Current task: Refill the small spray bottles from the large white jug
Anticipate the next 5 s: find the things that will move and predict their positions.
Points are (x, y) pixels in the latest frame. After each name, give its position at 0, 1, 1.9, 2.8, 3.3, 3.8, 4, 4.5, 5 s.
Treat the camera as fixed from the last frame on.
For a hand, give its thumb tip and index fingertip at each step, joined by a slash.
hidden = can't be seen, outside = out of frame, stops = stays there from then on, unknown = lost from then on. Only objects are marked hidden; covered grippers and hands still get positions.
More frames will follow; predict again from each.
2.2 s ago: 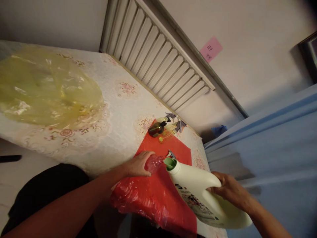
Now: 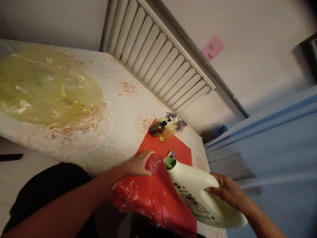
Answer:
large white jug: (201, 194) (197, 172) (168, 151) stops
small pink bottle: (154, 163) (153, 165) (148, 180) (153, 184) (159, 180) stops
grey spray head with tube: (171, 153) (171, 153) (171, 153) (171, 153) (171, 155) (179, 155) (192, 160) (208, 172) (191, 168)
left hand: (149, 174)/(156, 153) (149, 173)/(156, 154) (146, 190)/(150, 166) (153, 192)/(152, 168) (157, 188)/(158, 167) (156, 190)/(158, 168) (156, 191)/(159, 169) stops
right hand: (206, 188)/(205, 185) (211, 176)/(212, 174) (176, 158)/(177, 157) (188, 173)/(185, 170) (176, 157)/(176, 160) (185, 157)/(183, 157) (197, 164)/(191, 166) (215, 178)/(209, 171) (197, 175)/(194, 164)

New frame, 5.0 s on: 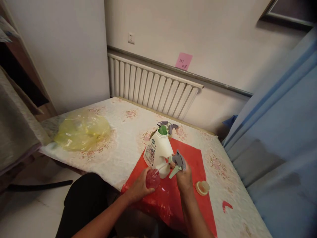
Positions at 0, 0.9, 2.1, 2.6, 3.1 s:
small pink bottle: (153, 178) (152, 179) (152, 179) (148, 183) (162, 187)
grey spray head with tube: (178, 161) (157, 171) (152, 166) (149, 168) (165, 172)
right hand: (171, 162)/(172, 156) (158, 175)/(155, 171) (152, 183)/(156, 168) (147, 191)/(152, 171) (160, 193)/(164, 178)

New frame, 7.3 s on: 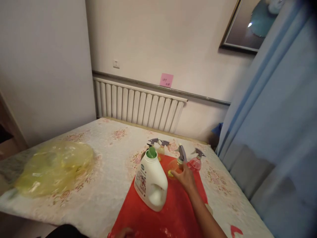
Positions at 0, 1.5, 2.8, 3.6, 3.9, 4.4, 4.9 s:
small yellow bottle: (174, 169) outside outside outside outside outside (129, 232)
grey spray head with tube: (182, 156) (172, 216) (167, 210) (195, 180) (193, 174) (176, 189) (174, 191)
right hand: (173, 170)/(177, 165) (173, 232)/(170, 217) (166, 227)/(168, 206) (196, 194)/(197, 184) (193, 181)/(195, 179) (176, 187)/(175, 187) (176, 188)/(177, 186)

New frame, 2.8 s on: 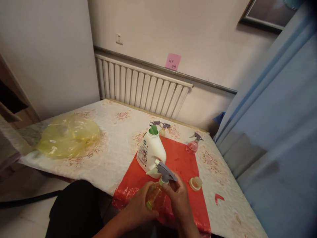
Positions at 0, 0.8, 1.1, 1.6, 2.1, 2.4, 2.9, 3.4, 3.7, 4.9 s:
large white jug: (151, 152) (151, 152) (151, 152) (151, 152) (151, 152) (149, 153) (146, 152) (143, 151) (141, 149) (162, 164)
small yellow bottle: (156, 196) (150, 197) (146, 195) (137, 193) (132, 186) (125, 160) (127, 146) (123, 143) (121, 142) (139, 160)
grey spray head with tube: (164, 173) (189, 153) (189, 150) (172, 164) (170, 164) hidden hidden hidden hidden (152, 158)
left hand: (156, 213)/(160, 186) (148, 213)/(153, 187) (144, 211)/(149, 185) (137, 208)/(141, 183) (133, 198)/(135, 176) (129, 166)/(122, 155) (131, 149)/(125, 143) (126, 146)/(121, 140) (125, 145)/(118, 139) (138, 168)/(141, 153)
right hand: (162, 182)/(164, 170) (189, 162)/(191, 155) (188, 155)/(190, 154) (172, 162)/(172, 162) (172, 162)/(173, 161) (157, 161)/(159, 159) (156, 159)/(158, 165) (154, 156)/(158, 161) (152, 153)/(155, 158) (177, 165)/(183, 167)

